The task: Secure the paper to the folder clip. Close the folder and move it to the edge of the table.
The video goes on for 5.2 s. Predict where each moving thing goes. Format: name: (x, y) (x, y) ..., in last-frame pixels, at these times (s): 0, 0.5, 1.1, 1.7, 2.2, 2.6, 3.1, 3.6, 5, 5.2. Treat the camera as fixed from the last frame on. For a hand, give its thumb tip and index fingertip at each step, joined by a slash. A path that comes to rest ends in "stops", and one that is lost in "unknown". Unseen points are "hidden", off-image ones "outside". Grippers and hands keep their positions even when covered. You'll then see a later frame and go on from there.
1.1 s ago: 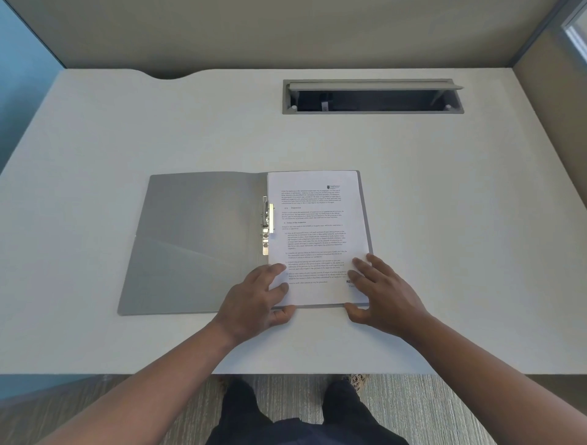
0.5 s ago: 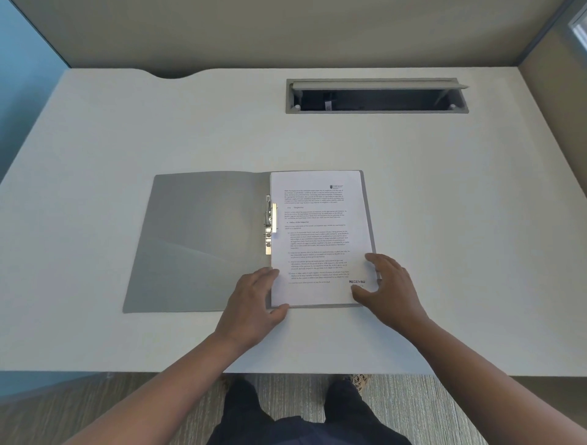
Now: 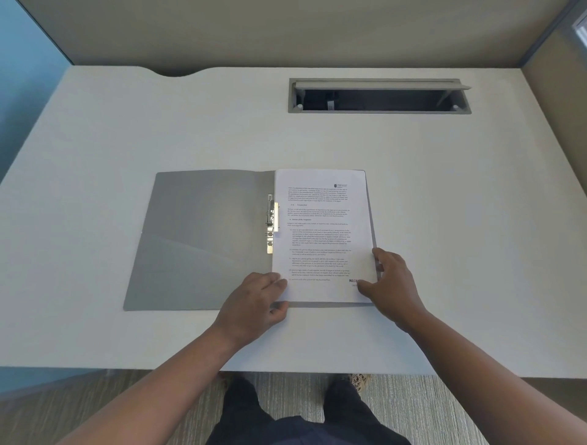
printed white paper: (323, 234) (323, 234) (322, 234) (320, 235) (318, 234) (316, 233) (316, 231) (316, 231) (307, 239) (307, 239)
left hand: (277, 309)/(279, 288) (275, 310)/(279, 300) (276, 282)/(275, 269) (280, 284)/(275, 261) (282, 285)/(276, 263) (283, 284)/(278, 267) (269, 193)/(269, 187) (273, 249)/(260, 224) (225, 249)/(215, 228) (190, 247)/(168, 230)
right hand: (358, 285)/(373, 254) (363, 277)/(365, 266) (367, 264)/(369, 262) (366, 265)/(364, 257) (309, 249)/(319, 214) (304, 247)/(311, 218) (304, 247)/(311, 219) (305, 247)/(312, 218) (258, 245)/(262, 217) (262, 246)/(262, 223)

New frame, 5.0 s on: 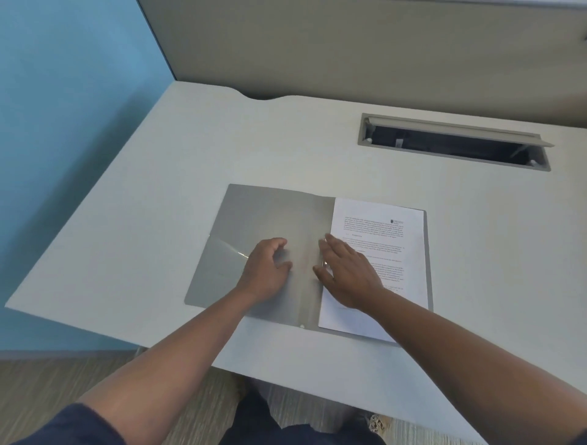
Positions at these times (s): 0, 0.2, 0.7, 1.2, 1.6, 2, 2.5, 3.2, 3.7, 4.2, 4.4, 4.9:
gray clip folder: (312, 261) (312, 261) (313, 258) (325, 260) (381, 257) (378, 271) (378, 272) (369, 177) (336, 109) (313, 120) (313, 130) (317, 134)
left hand: (284, 262)/(277, 241) (252, 255)/(234, 235) (204, 225)/(209, 225) (303, 190)/(312, 192) (345, 253)/(344, 240) (342, 270)/(337, 250) (348, 268)/(336, 261) (328, 180)/(323, 166) (296, 127)/(292, 93) (281, 132)/(280, 111) (284, 135)/(280, 114) (286, 136)/(273, 126)
right hand: (318, 265)/(323, 239) (319, 267)/(322, 245) (319, 271)/(321, 252) (327, 192)/(328, 178) (437, 242)/(421, 207) (418, 286)/(432, 273) (399, 294)/(422, 278) (419, 220)/(413, 212) (381, 142)/(380, 131) (347, 144)/(351, 122) (344, 150)/(351, 131) (330, 163)/(349, 147)

